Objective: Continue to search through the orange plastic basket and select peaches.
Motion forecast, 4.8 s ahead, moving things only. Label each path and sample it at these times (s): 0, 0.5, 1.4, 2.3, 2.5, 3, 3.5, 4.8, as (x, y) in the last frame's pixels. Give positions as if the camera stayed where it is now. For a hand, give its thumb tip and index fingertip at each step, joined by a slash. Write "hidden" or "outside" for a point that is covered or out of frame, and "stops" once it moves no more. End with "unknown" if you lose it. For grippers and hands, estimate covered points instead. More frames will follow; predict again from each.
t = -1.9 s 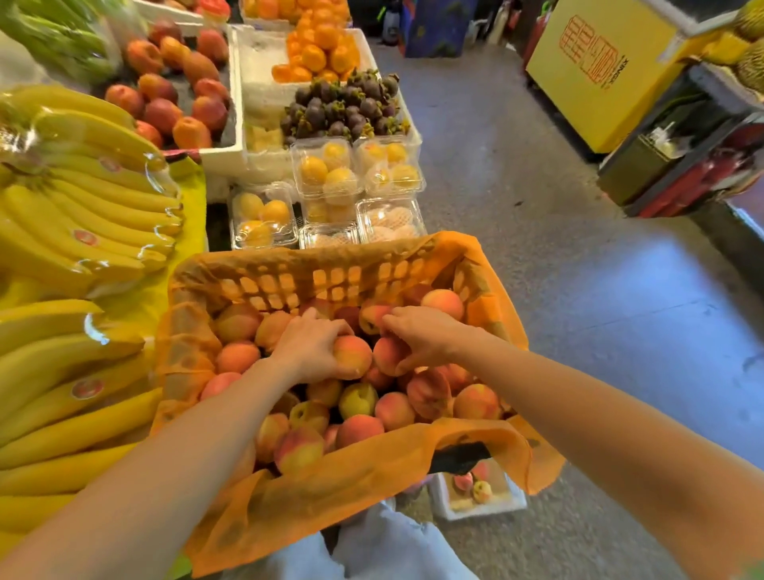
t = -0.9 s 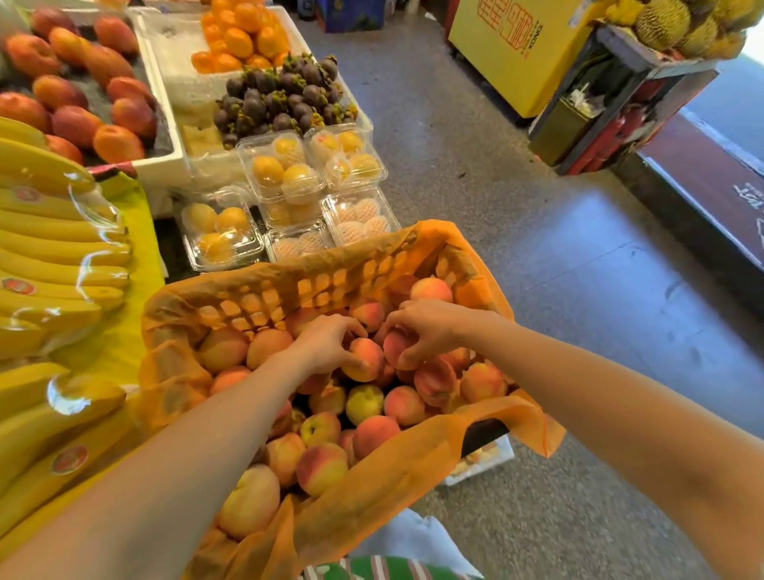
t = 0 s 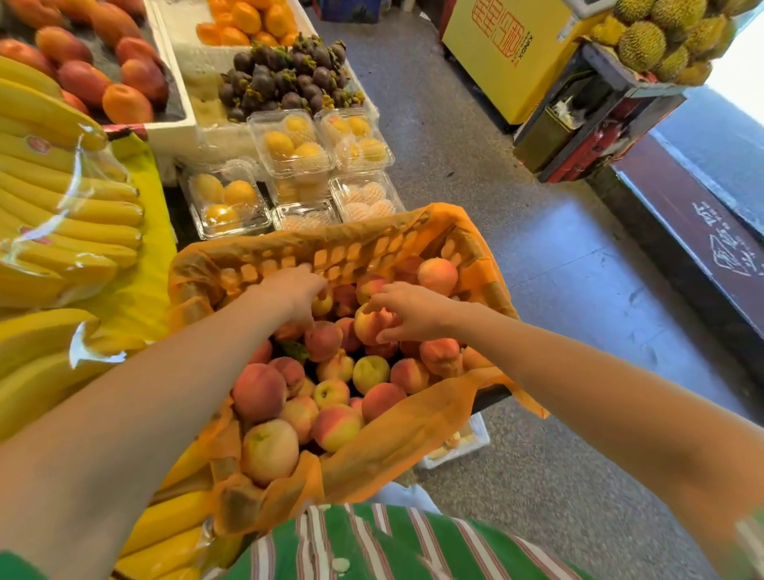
pink-red peach: (383, 402) (379, 403) (418, 322) (478, 324) (469, 318) (451, 305) (464, 299) (464, 299)
red peach with stem: (322, 340) (336, 327) (365, 302) (404, 279) (417, 278) (401, 277) stops
large pink peach: (259, 391) (259, 391) (259, 391) (259, 391) (259, 391) (259, 391) (259, 389) (388, 283)
red and yellow-green peach: (337, 427) (337, 427) (337, 427) (337, 427) (337, 427) (337, 427) (338, 426) (450, 307)
left hand: (317, 327)/(318, 292) (319, 368)/(336, 337) (361, 317)/(383, 285) (423, 292)/(411, 269) (427, 294)/(423, 263) (400, 294)/(407, 270) (283, 389)/(289, 368) (388, 278)/(411, 262)
right hand: (378, 338)/(367, 311) (373, 399)/(375, 374) (408, 336)/(404, 304) (464, 342)/(471, 307) (460, 328)/(458, 289) (422, 315)/(420, 288) (330, 416)/(326, 400) (446, 283)/(430, 298)

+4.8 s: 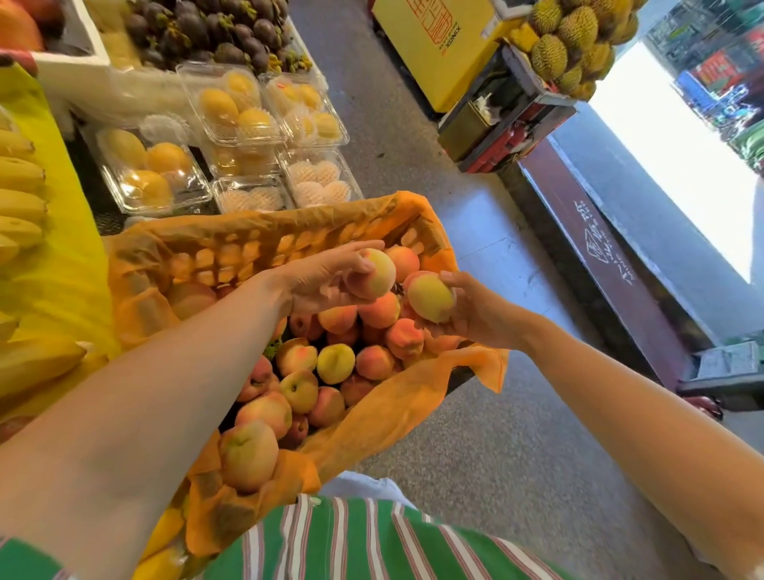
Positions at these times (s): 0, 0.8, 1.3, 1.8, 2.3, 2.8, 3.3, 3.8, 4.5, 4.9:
large pink peach: (370, 273) (400, 260) (403, 271) stops
red and yellow-green peach: (430, 297) (436, 313) stops
red peach with leaf: hidden hidden hidden hidden (258, 310) (268, 315) (351, 268) (351, 255) (365, 243) (366, 241)
yellow-green blushed peach: (298, 391) (298, 391) (298, 391) (298, 391) (298, 391) (309, 387) (383, 310) (412, 276) (417, 237) (405, 228)
left hand: (374, 269)/(389, 251) (405, 276)/(405, 239) (403, 296)/(409, 246) (378, 279)/(379, 265) (263, 319)/(268, 291) (278, 329)/(269, 292) (350, 253)/(346, 265) (356, 249)/(358, 249) (386, 228)/(338, 234) (383, 223)/(339, 238)
right hand: (434, 276)/(407, 288) (428, 327)/(434, 292) (424, 333)/(425, 297) (410, 309)/(411, 288) (315, 393)/(296, 366) (314, 400)/(292, 370) (387, 289)/(359, 317) (416, 301)/(410, 254) (409, 253)/(418, 225) (412, 241)/(418, 233)

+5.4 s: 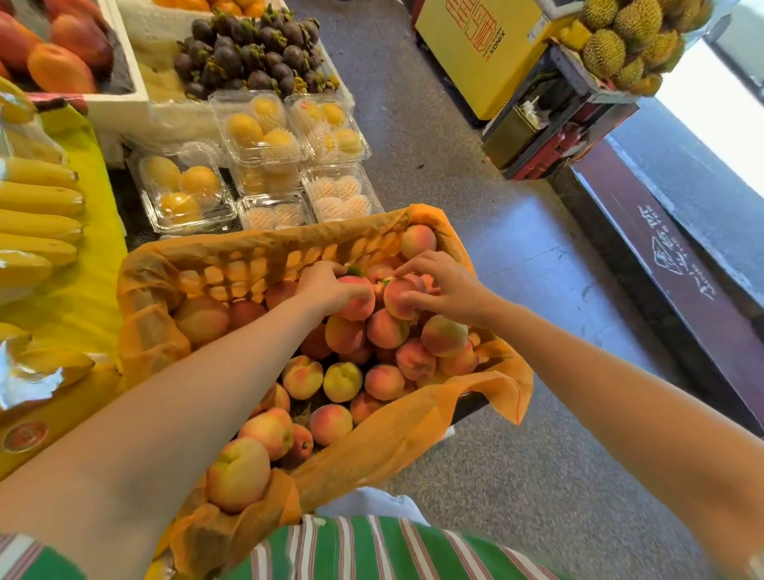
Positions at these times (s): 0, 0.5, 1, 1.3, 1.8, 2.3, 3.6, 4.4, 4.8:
red peach with leaf: (355, 298) (345, 295) (330, 299) (327, 299) (321, 304) stops
creased red peach: (253, 392) (253, 392) (253, 392) (253, 392) (252, 391) (257, 387) (346, 295) (356, 280) (373, 278)
large pale yellow and red peach: (238, 474) (238, 474) (238, 474) (238, 474) (238, 474) (241, 474) (392, 349) (432, 295) (452, 298)
left hand: (377, 290)/(344, 273) (373, 305)/(335, 267) (338, 322)/(324, 277) (328, 318)/(330, 270) (244, 401)/(271, 365) (240, 406)/(282, 376) (354, 267)/(373, 276) (360, 282)/(378, 260) (365, 272)/(380, 272)
right hand: (399, 297)/(396, 277) (395, 315)/(389, 272) (393, 312)/(386, 275) (380, 305)/(371, 274) (285, 433)/(265, 424) (258, 469)/(234, 435) (398, 374)/(381, 319) (429, 318)/(422, 269) (463, 310)/(442, 273)

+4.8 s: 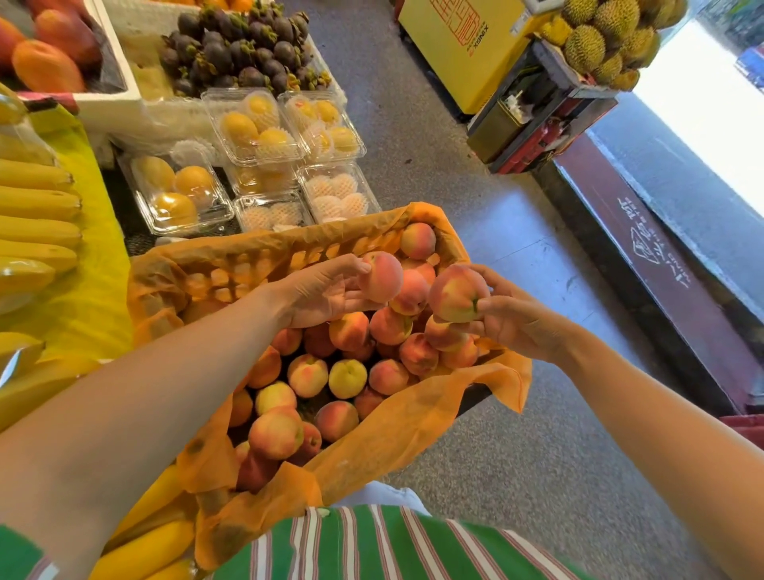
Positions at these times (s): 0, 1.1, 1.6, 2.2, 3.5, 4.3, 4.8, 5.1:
creased red peach: (380, 276) (353, 297) (376, 258) (362, 265) (354, 263) stops
large pale yellow and red peach: (458, 294) (403, 287) (444, 260) stops
orange-yellow peach: (276, 433) (276, 433) (276, 433) (276, 433) (277, 399) (340, 316) (361, 302) (361, 286)
pink peach with leaf: (337, 420) (337, 420) (337, 420) (337, 420) (338, 422) (403, 340) (428, 307) (421, 316)
left hand: (374, 271)/(385, 270) (370, 305)/(363, 287) (366, 278)/(377, 251) (351, 290)/(361, 266) (266, 408)/(296, 380) (329, 324)/(357, 302) (366, 298)/(383, 292) (356, 267)/(376, 289)
right hand: (471, 305)/(447, 270) (393, 310)/(394, 263) (439, 283)/(440, 241) (425, 274)/(425, 227) (352, 416)/(328, 402) (401, 330)/(380, 339) (438, 289)/(401, 306) (422, 332)/(409, 290)

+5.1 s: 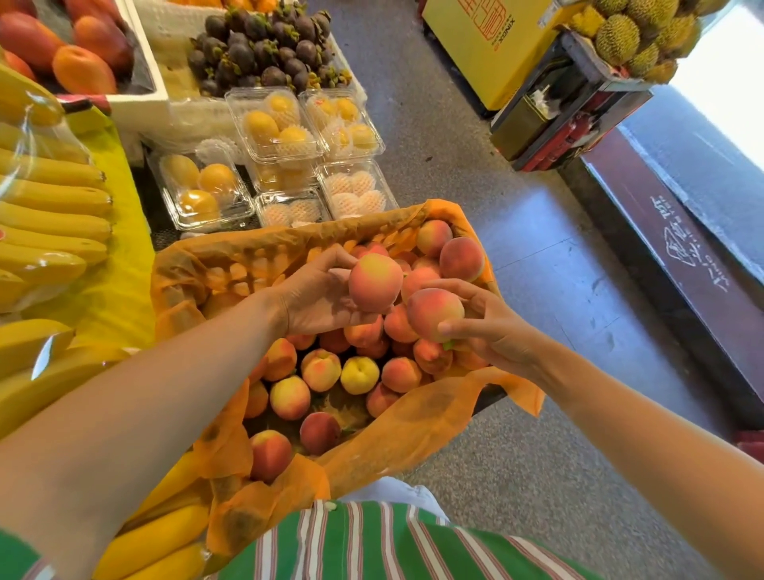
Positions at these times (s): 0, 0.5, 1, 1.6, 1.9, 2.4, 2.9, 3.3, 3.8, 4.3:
orange-yellow peach: (375, 282) (384, 286) (392, 275) (416, 247) (416, 249) (414, 248) stops
pink peach with leaf: (434, 313) (474, 302) (489, 300) (510, 304) (509, 332) (504, 352) stops
left hand: (370, 263)/(390, 285) (382, 274)/(404, 280) (407, 278)/(396, 259) (418, 263)/(420, 224) (415, 263)/(419, 223) (407, 271)/(414, 237) (330, 365)/(332, 349) (315, 372)/(320, 352) (324, 380)/(332, 346) (319, 392)/(338, 358)
right hand: (435, 330)/(423, 287) (479, 275)/(437, 301) (481, 317)/(485, 280) (500, 324)/(505, 281) (514, 358)/(500, 314) (500, 376)/(485, 329) (384, 372)/(374, 356) (369, 366)/(349, 350) (359, 388)/(342, 347) (362, 387)/(344, 350)

